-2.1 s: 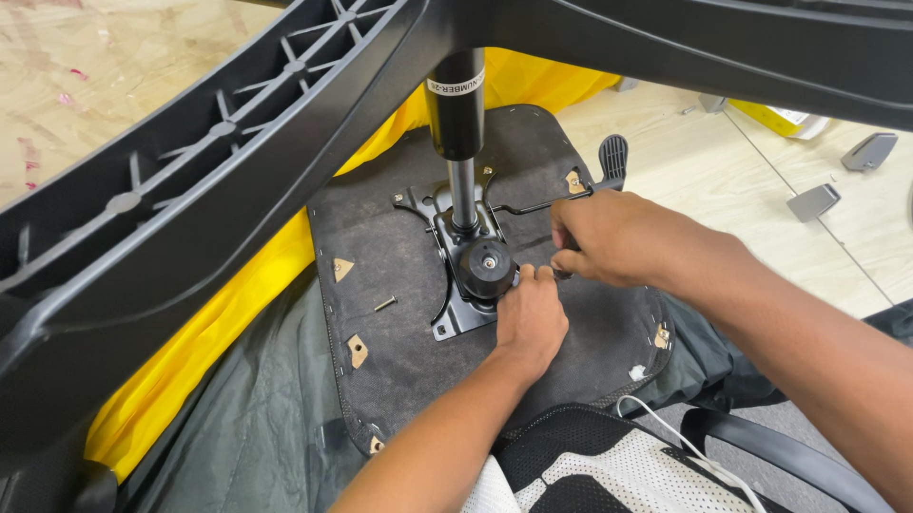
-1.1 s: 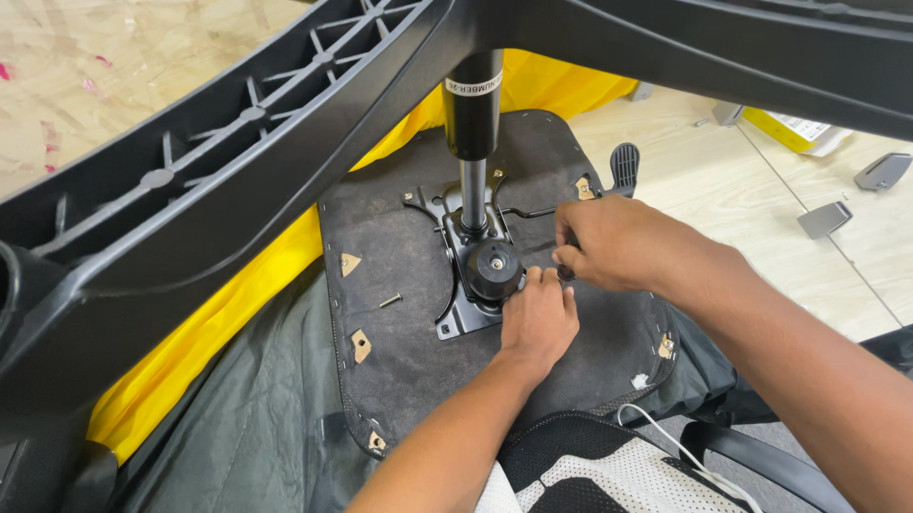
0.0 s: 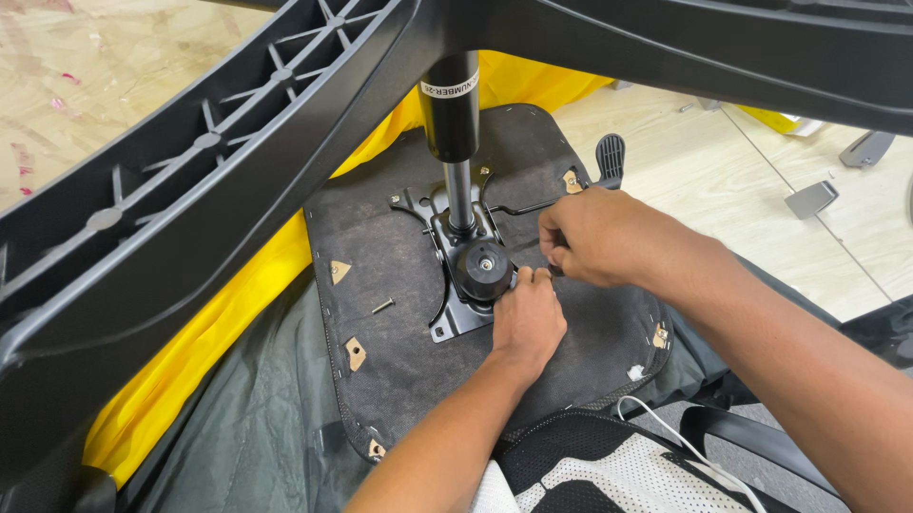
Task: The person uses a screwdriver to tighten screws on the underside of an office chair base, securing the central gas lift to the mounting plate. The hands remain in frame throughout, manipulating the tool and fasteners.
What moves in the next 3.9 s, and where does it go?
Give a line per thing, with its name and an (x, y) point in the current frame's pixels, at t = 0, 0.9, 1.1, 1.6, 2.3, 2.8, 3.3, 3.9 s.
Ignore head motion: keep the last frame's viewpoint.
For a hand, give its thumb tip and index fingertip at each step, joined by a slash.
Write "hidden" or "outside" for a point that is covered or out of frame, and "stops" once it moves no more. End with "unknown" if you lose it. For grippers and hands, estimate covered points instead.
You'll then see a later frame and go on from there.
right hand: (559, 257)/(559, 252) (559, 258)/(567, 246) (590, 260)/(570, 254) (546, 234)/(577, 230) (597, 266)/(571, 262) (543, 245)/(574, 246) (585, 266)/(565, 260) (538, 258)/(569, 245)

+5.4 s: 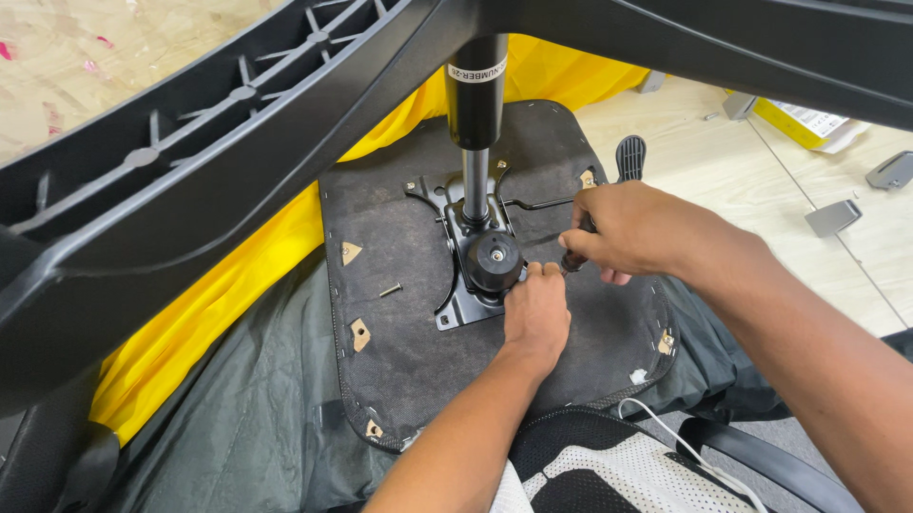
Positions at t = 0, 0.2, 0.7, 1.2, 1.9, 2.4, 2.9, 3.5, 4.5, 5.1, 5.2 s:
dark red-handled screwdriver: (575, 256) (576, 253) (575, 252) (581, 249) (585, 252) (571, 238) (581, 246) (576, 256) (567, 244) stops
left hand: (556, 303)/(551, 279) (554, 302)/(553, 280) (558, 291)/(552, 281) (562, 286)/(550, 279) (561, 288)/(551, 280) (558, 284)/(544, 275) (560, 289)/(553, 280) stops
right hand: (563, 238)/(584, 242) (576, 248)/(574, 235) (557, 236)/(592, 249) (602, 253)/(583, 244) (591, 254)/(591, 243) (542, 265)/(591, 236) (584, 260)/(577, 236) (558, 242)/(590, 221) (547, 237)/(582, 225) (563, 262)/(549, 229) (562, 241)/(570, 227)

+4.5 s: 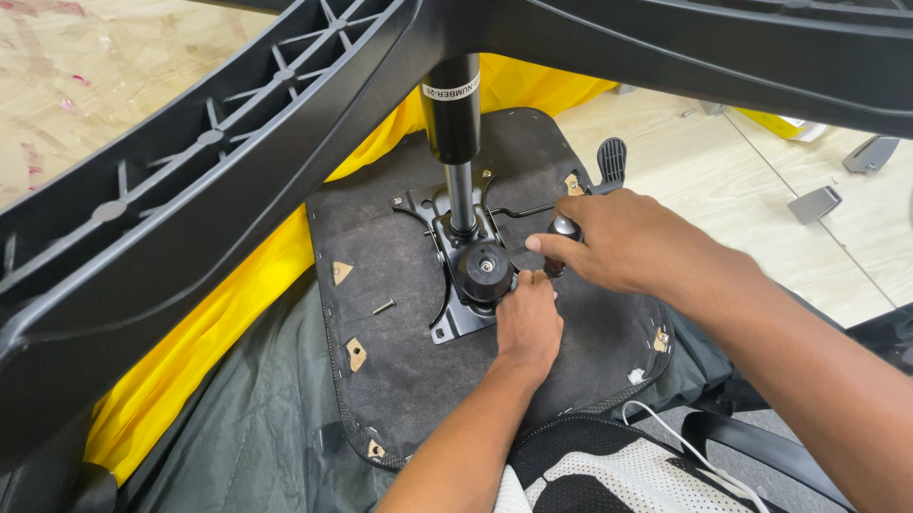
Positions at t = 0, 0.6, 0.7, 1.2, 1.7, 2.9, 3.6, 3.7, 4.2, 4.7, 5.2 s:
dark red-handled screwdriver: (558, 252) (563, 255) (560, 258) (574, 265) (567, 261) (581, 259) stops
right hand: (538, 247)/(572, 232) (555, 271)/(539, 238) (553, 249)/(560, 235) (594, 272)/(573, 266) (553, 248)/(570, 235) (608, 259)/(576, 251) (582, 256)/(588, 253) (586, 263)/(583, 252) (554, 231)/(601, 254) (601, 255)/(573, 246) (561, 241)/(588, 240)

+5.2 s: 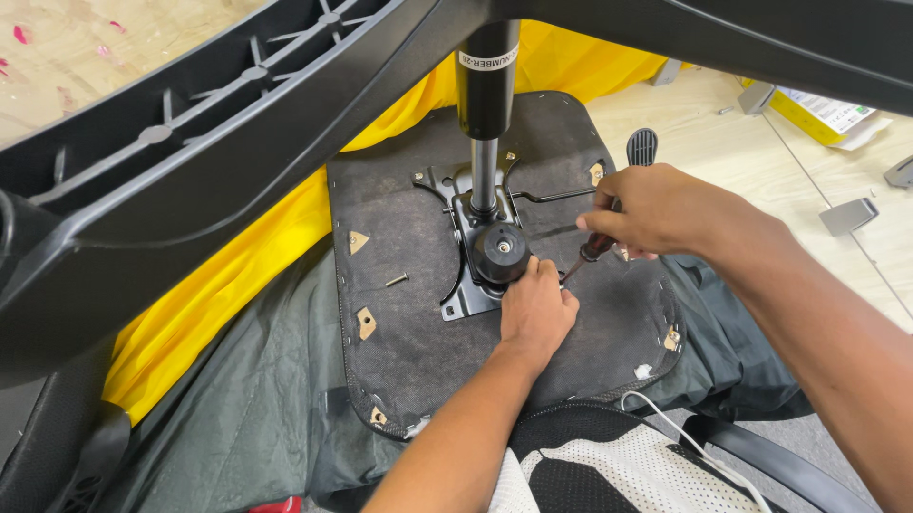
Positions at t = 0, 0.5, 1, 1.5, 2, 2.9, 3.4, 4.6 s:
right hand: (579, 223)/(606, 225) (612, 246)/(594, 231) (579, 226)/(607, 231) (616, 241)/(595, 237) (559, 219)/(601, 226) (579, 228)/(595, 226) (573, 208)/(607, 225) (567, 230)/(590, 227)

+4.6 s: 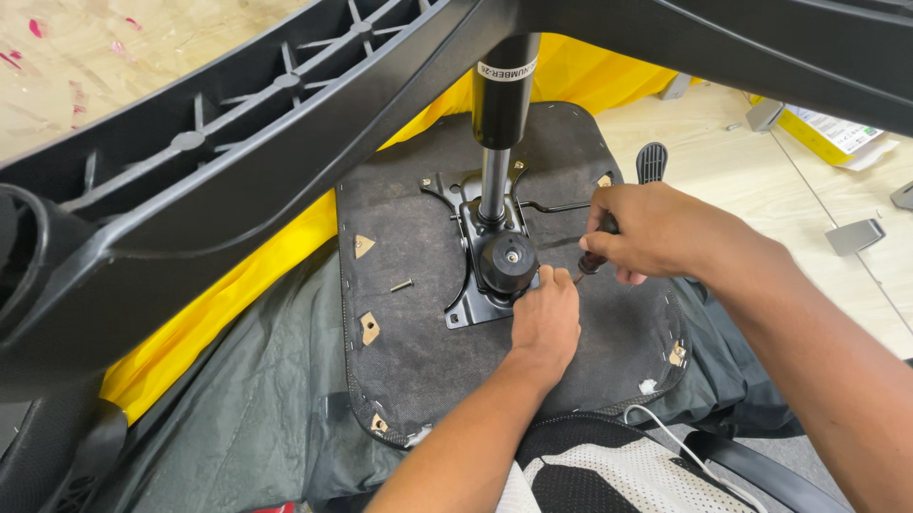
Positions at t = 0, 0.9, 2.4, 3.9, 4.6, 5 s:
left hand: (568, 318)/(558, 288) (575, 296)/(558, 293) (565, 296)/(558, 287) (569, 305)/(566, 275) stops
right hand: (579, 241)/(601, 238) (574, 251)/(604, 257) (571, 237)/(607, 245) (601, 257)/(601, 234) (607, 262)/(608, 242) (582, 240)/(603, 226)

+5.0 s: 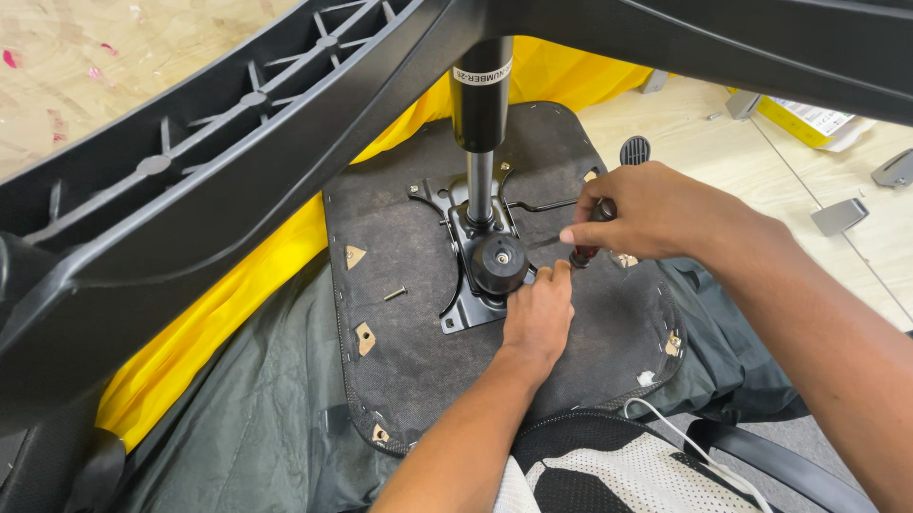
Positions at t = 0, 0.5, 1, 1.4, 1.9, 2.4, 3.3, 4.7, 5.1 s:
left hand: (564, 301)/(560, 270) (567, 305)/(558, 273) (564, 298)/(554, 287) (563, 296)/(552, 284) (569, 288)/(551, 281) (566, 298)/(546, 282) (562, 290)/(546, 284) (556, 303)/(553, 283) (567, 289)/(558, 283)
right hand: (570, 238)/(591, 223) (579, 235)/(597, 235) (605, 257)/(589, 240) (573, 226)/(598, 224) (574, 231)/(595, 223) (574, 233)/(589, 218) (588, 236)/(593, 232) (574, 227)/(607, 234) (605, 256)/(590, 252)

